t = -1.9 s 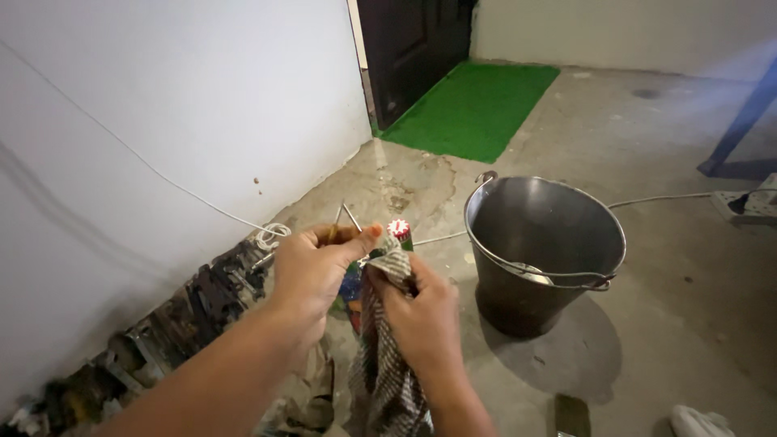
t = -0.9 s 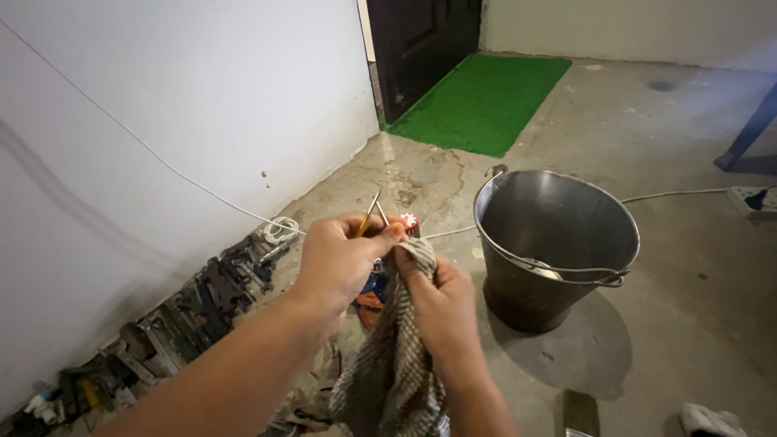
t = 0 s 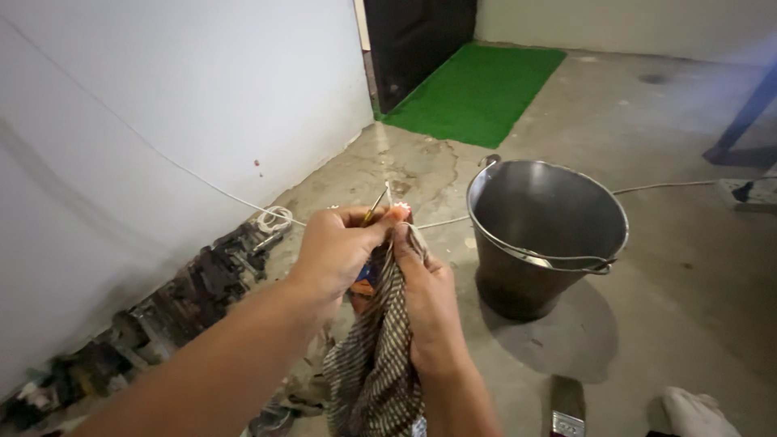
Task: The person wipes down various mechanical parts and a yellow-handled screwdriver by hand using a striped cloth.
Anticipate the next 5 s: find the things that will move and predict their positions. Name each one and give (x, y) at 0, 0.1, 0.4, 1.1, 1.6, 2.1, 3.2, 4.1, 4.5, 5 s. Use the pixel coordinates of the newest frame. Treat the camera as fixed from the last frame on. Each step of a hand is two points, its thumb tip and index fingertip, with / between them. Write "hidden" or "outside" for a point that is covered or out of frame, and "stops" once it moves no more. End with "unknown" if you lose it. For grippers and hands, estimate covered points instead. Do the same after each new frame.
striped cloth: (379, 346) (380, 347) (382, 348) (383, 330) (371, 343) (390, 338) (393, 337) stops
yellow- and green-handled screwdrivers: (378, 214) (376, 211) (354, 206) (366, 205) (366, 210) (361, 210) (364, 216) (387, 219) (394, 223) (404, 216)
left hand: (393, 220)/(400, 218) (392, 214)/(395, 219) (367, 204)/(378, 205) (379, 201)/(381, 199) (378, 206)/(381, 202) (382, 201)/(375, 191) (368, 198)/(373, 194) (392, 201)/(388, 187) (397, 216)/(403, 195) (406, 210)/(405, 197)
right hand: (401, 230)/(378, 247) (398, 235)/(376, 249) (385, 251)/(369, 259) (396, 234)/(374, 244) (384, 243)/(374, 251) (399, 237)/(382, 247) (392, 248)/(376, 261) (399, 239)/(386, 257) (390, 254)/(379, 253) (408, 241)/(390, 244)

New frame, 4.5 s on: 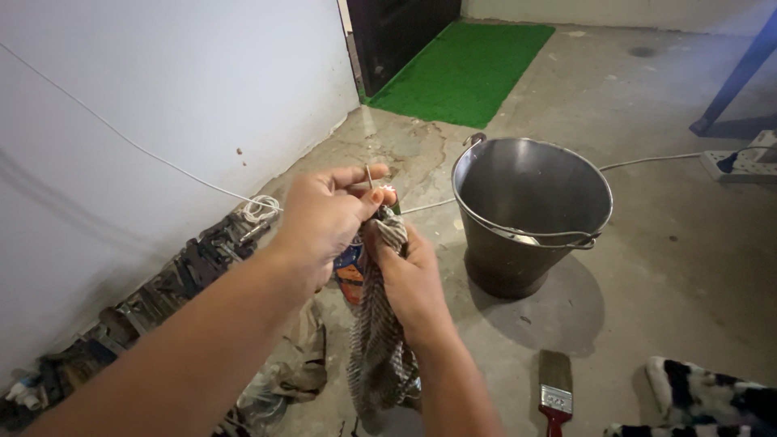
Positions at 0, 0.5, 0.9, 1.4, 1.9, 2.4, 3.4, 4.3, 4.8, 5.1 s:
striped cloth: (379, 322) (382, 316) (384, 311) (385, 311) (381, 318) (363, 328) (339, 373) (233, 373) (253, 331) (206, 334)
yellow- and green-handled screwdrivers: (375, 202) (384, 194) (373, 191) (367, 196) (372, 219) (323, 218) (280, 253) outside outside outside
left hand: (378, 195)/(384, 173) (386, 188)/(385, 174) (373, 172)/(374, 164) (358, 163)/(360, 160) (394, 177)/(384, 184) (294, 177)/(294, 168) (235, 250)/(239, 235) (99, 308)/(90, 311) (57, 392)/(65, 402) (34, 423)/(39, 431)
right hand: (372, 234)/(362, 233) (390, 219)/(372, 223) (387, 219)/(377, 232) (380, 221)/(373, 236) (372, 230)/(364, 234) (342, 243)/(347, 240) (352, 236)/(356, 225) (236, 273)/(233, 267) (248, 312)/(255, 305) (200, 318)/(202, 312)

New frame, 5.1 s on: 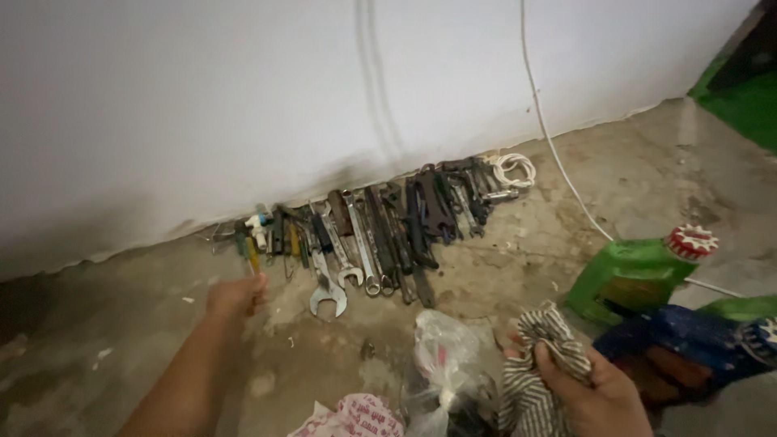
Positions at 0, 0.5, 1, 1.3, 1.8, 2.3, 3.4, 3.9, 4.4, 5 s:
striped cloth: (534, 374) (502, 351) (512, 342) (502, 343) (515, 337) (509, 339) (586, 384) outside hidden hidden
yellow- and green-handled screwdrivers: (249, 254) (238, 246) (239, 232) (239, 234) (245, 232) (241, 233) (241, 233) hidden hidden hidden
left hand: (263, 278)/(262, 286) (243, 274)/(239, 283) (232, 252)/(231, 258) (238, 254)/(239, 258) (246, 256)/(251, 256) (240, 261)/(247, 262) (358, 161)/(346, 169) outside unknown
right hand: (541, 351)/(529, 332) (499, 323)/(490, 319) (502, 336)/(499, 327) (498, 333)/(494, 320) (507, 330)/(506, 321) (499, 334)/(500, 324) (612, 327)/(603, 317) outside unknown

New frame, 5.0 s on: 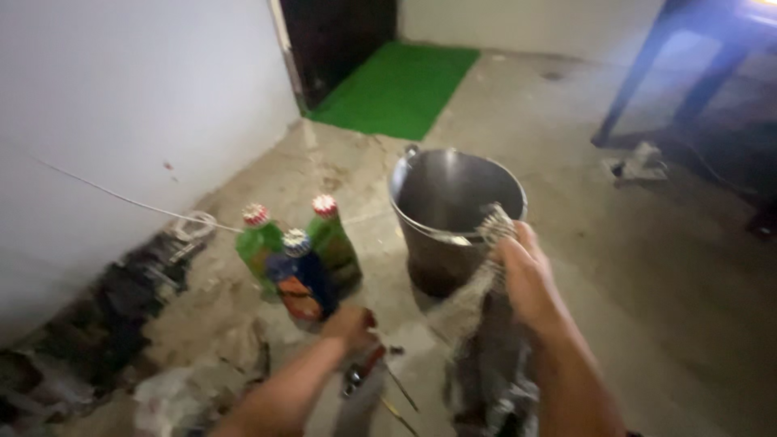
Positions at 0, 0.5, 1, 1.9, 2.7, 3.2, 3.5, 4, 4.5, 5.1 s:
striped cloth: (486, 322) (461, 348) (452, 349) (375, 349) (389, 335) (369, 341) (371, 340) (373, 344) (372, 346) (399, 341)
small red-handled tool: (370, 361) hidden hidden hidden (407, 231) (403, 238) (400, 242) (406, 240) (412, 239) (421, 249)
left hand: (374, 341)/(372, 325) (376, 371)/(381, 360) (357, 360)/(369, 338) (367, 256)/(380, 245) (387, 217)/(385, 208) (396, 215)/(402, 213) (399, 217)/(403, 215) (423, 223)/(410, 219) (415, 204)/(428, 213) (400, 206)/(417, 222)
right hand: (498, 243)/(493, 240) (457, 280)/(467, 245) (448, 285)/(455, 260) (367, 271)/(363, 246) (439, 231)/(413, 242) (393, 249)/(400, 227) (411, 242)/(387, 248) (402, 255)/(399, 248) (411, 247)/(390, 251) (456, 243)/(449, 256)

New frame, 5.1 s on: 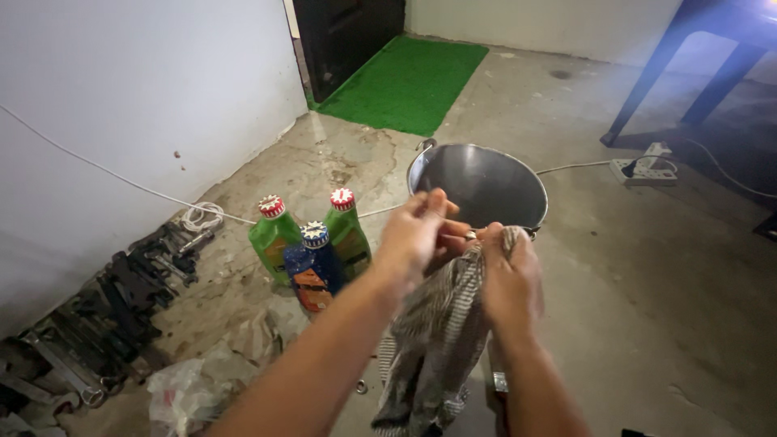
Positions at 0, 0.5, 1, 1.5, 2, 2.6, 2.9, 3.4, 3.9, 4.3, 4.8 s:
striped cloth: (439, 328) (425, 336) (408, 349) (389, 348) (412, 348) (426, 320) (422, 315) (446, 320) (423, 340) (425, 348) (423, 340)
small red-handled tool: (454, 238) (439, 236) (421, 234) (401, 231) (428, 218) (403, 230) (421, 235) (455, 244) (423, 229) (427, 232) (432, 235)
left hand: (437, 193)/(453, 209) (448, 234)/(422, 259) (426, 182)/(414, 198) (416, 166)/(418, 183) (439, 208)/(439, 207) (399, 195)/(415, 196) (436, 230)/(435, 235) (444, 214)/(454, 240) (381, 187)/(432, 205) (382, 190)/(450, 207) (377, 190)/(443, 197)
right hand: (495, 229)/(486, 243) (469, 227)/(438, 227) (411, 253)/(414, 253) (417, 246)/(404, 260) (445, 231)/(420, 246) (461, 231)/(442, 220) (437, 237)/(457, 191) (479, 229)/(486, 218) (410, 256)/(410, 225) (434, 253)/(437, 227) (419, 259)/(420, 240)

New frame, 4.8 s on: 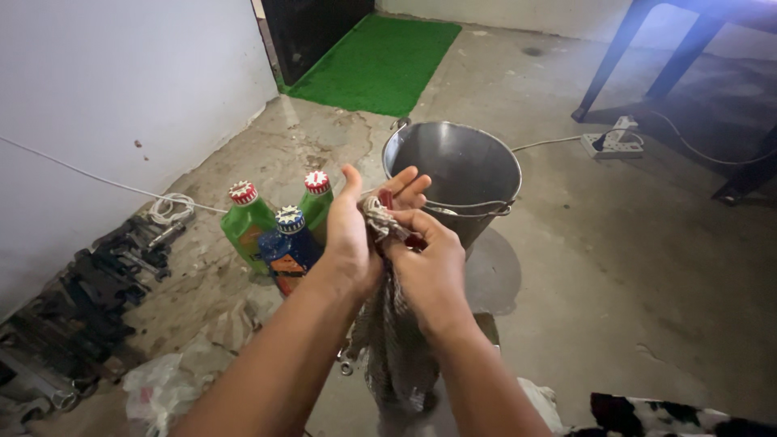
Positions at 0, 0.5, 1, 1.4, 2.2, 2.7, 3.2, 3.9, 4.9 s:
striped cloth: (395, 318) (397, 328) (353, 307) (300, 294) (160, 355) (146, 363) (159, 358) (263, 303) (470, 286)
small red-handled tool: (388, 204) hidden hidden hidden outside outside outside outside hidden
left hand: (342, 166)/(411, 172) (401, 208)/(411, 203) (308, 184)/(325, 199) (187, 190)/(202, 208) outside outside outside (64, 286)/(41, 287) (370, 363)/(382, 338)
right hand: (388, 236)/(389, 217) (427, 232)/(421, 209) (360, 224)/(361, 198) (288, 227)/(291, 211) (138, 314)/(144, 297) (137, 337)/(144, 327) (155, 327)/(154, 305) (290, 220)/(278, 220) (483, 191)/(477, 179)

